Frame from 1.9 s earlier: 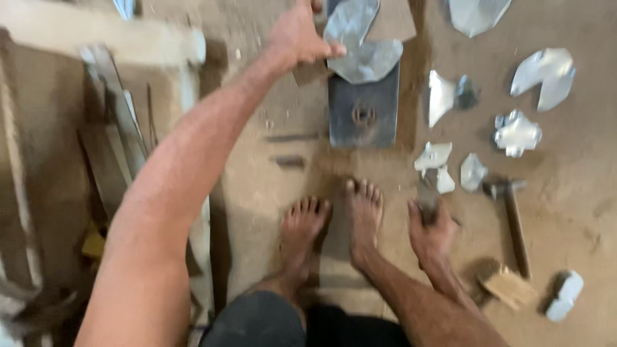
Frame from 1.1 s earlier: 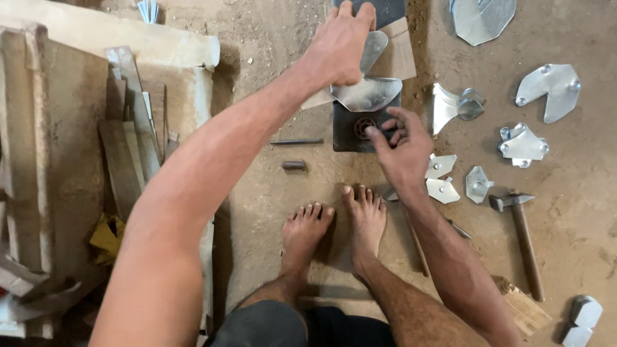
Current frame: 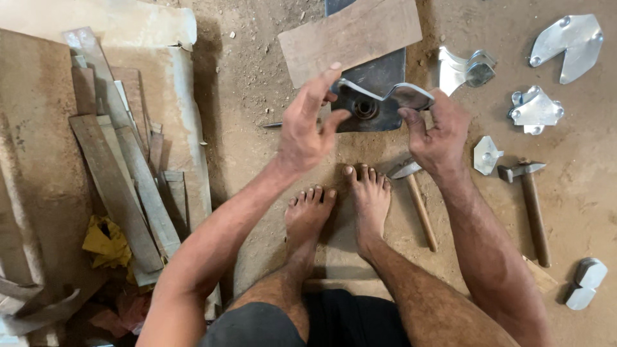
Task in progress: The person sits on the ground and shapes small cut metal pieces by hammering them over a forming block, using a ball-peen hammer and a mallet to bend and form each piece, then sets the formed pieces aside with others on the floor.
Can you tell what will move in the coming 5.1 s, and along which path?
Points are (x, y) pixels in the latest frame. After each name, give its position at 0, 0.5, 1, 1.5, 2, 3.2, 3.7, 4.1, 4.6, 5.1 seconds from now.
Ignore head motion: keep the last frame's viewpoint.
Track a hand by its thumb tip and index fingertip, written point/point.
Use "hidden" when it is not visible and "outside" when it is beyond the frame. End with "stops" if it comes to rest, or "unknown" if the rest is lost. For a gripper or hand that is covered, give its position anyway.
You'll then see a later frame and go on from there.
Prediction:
stack of V-shaped metal plates: (384, 95) (402, 110) (391, 109) (408, 101) (405, 100) (369, 93) (360, 99) (359, 104) (364, 104) (370, 106)
short cylindrical steel punch: (293, 148) (293, 148) (293, 148) (293, 148) (293, 148) (293, 148) (293, 148) (293, 148) (310, 133) (337, 109)
left hand: (350, 114)/(334, 69) (335, 107)/(346, 91) (333, 109)/(346, 95) (338, 110)/(356, 97) (341, 113)/(359, 100) (326, 90)/(319, 56) unknown
right hand: (402, 107)/(409, 99) (399, 113)/(407, 102) (404, 109)/(408, 108) (408, 102)/(407, 103) (404, 99)/(403, 102) (395, 95)/(403, 100) (394, 92)/(399, 97) stops

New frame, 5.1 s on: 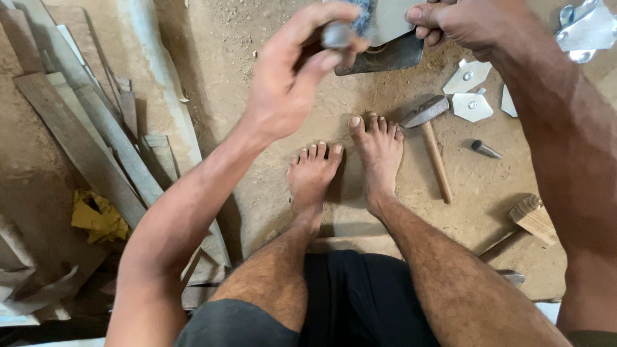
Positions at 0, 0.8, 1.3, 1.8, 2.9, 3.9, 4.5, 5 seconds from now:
stack of V-shaped metal plates: (384, 17) outside stops
short cylindrical steel punch: (335, 37) (376, 36) (376, 45) (371, 29) (368, 26) (368, 28) (371, 22) (373, 18)
hammer with light wooden handle: (433, 145) (432, 146) (583, 104) hidden (517, 84) (477, 70) (437, 76) (518, 153)
left hand: (335, 62)/(349, 29) (372, 37)/(390, 26) (371, 42)/outside (372, 26)/outside (367, 29)/outside (364, 26)/outside (363, 19)/outside (355, 13)/outside
right hand: (410, 15)/(413, 27) (405, 146)/(441, 124) (543, 181)/(538, 195) (611, 175)/(571, 178) (499, 152)/(499, 145) (487, 140)/(486, 137) (457, 127)/(464, 130) (402, 28)/(414, 28)

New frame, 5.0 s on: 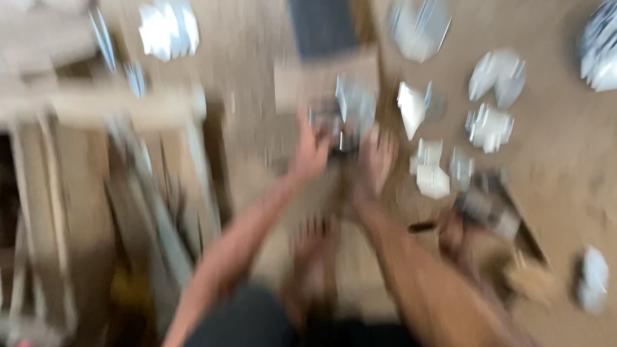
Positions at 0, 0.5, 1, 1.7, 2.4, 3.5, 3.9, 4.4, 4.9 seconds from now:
stack of V-shaped metal plates: (355, 104) (355, 104) (355, 104) (355, 104) (355, 104) (355, 104) (346, 116) (340, 123) (344, 128)
short cylindrical steel punch: (343, 133) (345, 139) hidden hidden hidden (315, 169) (311, 174) (306, 181) (301, 188)
hammer with light wooden handle: (468, 214) (518, 221) (388, 163) (387, 155) (383, 163) (409, 213) (398, 199) stops
left hand: (332, 131)/(313, 97) (336, 140)/(337, 112) (339, 134)/(330, 106) (334, 135)/(330, 105) (331, 136)/(327, 104) (330, 174)/(324, 155) (326, 168)/(324, 161) (329, 136)/(327, 132) (316, 132)/(319, 121)
right hand: (365, 137)/(373, 137) (374, 149)/(377, 138) (404, 181)/(408, 187) (407, 180)/(398, 157) (397, 188)/(402, 195) (368, 157)/(376, 151) (381, 112)/(381, 114) (369, 131)/(370, 132) (367, 139)/(369, 133)

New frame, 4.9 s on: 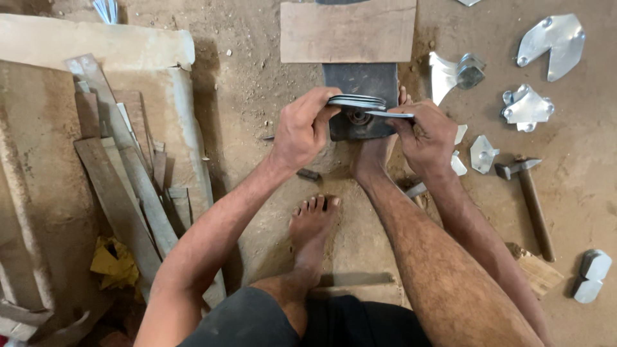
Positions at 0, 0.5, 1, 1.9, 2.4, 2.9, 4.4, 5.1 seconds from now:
stack of V-shaped metal plates: (366, 106) (359, 110) (362, 107) (359, 90) (381, 77) (375, 80) (359, 89) (360, 102)
left hand: (331, 107)/(337, 93) (329, 108)/(332, 94) (333, 106)/(331, 95) (337, 92)/(330, 77) (352, 81)/(349, 68) (343, 80)/(341, 70) (339, 85)/(317, 52) (304, 183)/(316, 167)
right hand: (391, 119)/(394, 112) (392, 115)/(393, 112) (396, 115)/(395, 116) (390, 107)/(395, 116) (404, 88)/(405, 87) (403, 87)/(404, 88) (392, 106)/(397, 114) (392, 111)/(396, 119)

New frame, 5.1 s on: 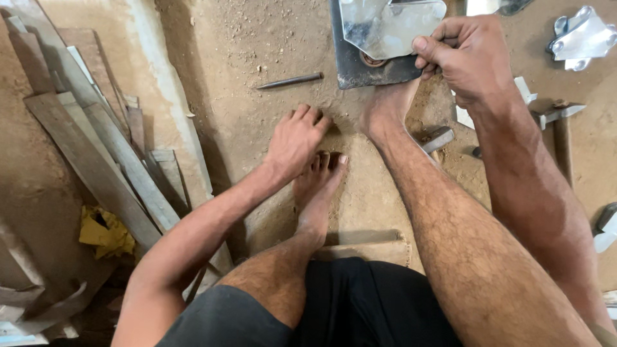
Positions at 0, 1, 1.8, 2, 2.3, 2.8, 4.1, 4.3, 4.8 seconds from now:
stack of V-shaped metal plates: (384, 23) (397, 25) (400, 27) (401, 29) (402, 28) (402, 26) (401, 17) stops
short cylindrical steel punch: hidden (366, 25) (378, 26) (376, 25) (373, 23) (372, 23) (381, 32) (384, 40) (385, 47)
hammer with light wooden handle: (435, 146) (435, 146) (435, 146) (435, 146) (435, 146) (435, 146) (435, 146) (441, 165) (581, 123)
left hand: (307, 137)/(321, 118) (365, 46)/(381, 16) (372, 44)/(389, 17) (372, 39)/(388, 10) (370, 34)/(385, 4) (370, 34)/(384, 4) (374, 44)/(394, 17) (377, 46)/(393, 21) (374, 46)/(372, 8)
right hand: (417, 42)/(421, 53) (416, 42)/(422, 52) (416, 43)/(420, 52) (416, 44)/(420, 53) (417, 42)/(420, 51) (418, 44)/(420, 54) (460, 135)/(464, 133) (440, 168)/(445, 167) (518, 153)/(506, 156)

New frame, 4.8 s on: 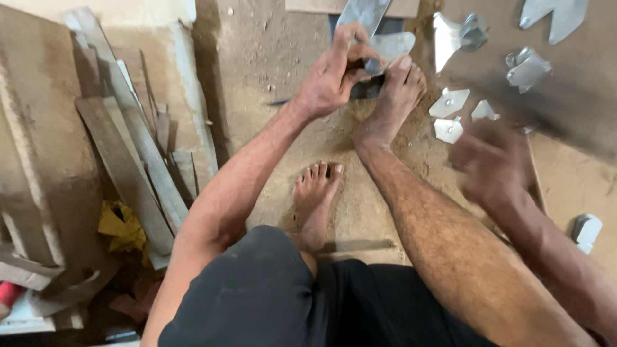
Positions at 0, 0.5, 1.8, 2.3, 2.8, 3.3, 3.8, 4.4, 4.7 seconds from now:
short cylindrical steel punch: (372, 66) (370, 59) (364, 51) (368, 57) (361, 44) (362, 47) (364, 50) (362, 48) (364, 53)
hammer with light wooden handle: (525, 120) (512, 73) (483, 82) (459, 117) (470, 125) (428, 102) (569, 125) (477, 100) (456, 94)
left hand: (364, 66)/(361, 36) (363, 59)/(343, 20) (360, 55)/(351, 29) (365, 53)/(352, 25) (357, 51)/(332, 7) (362, 54)/(357, 28) (359, 54)/(355, 17) stops
right hand: (483, 151)/(474, 154) (489, 128)/(480, 132) (476, 127)/(466, 144) (451, 139)/(454, 152) (466, 140)/(463, 138) (451, 137)/(453, 142) (501, 155)/(481, 165) (464, 134)/(457, 147) (455, 133)/(453, 142)

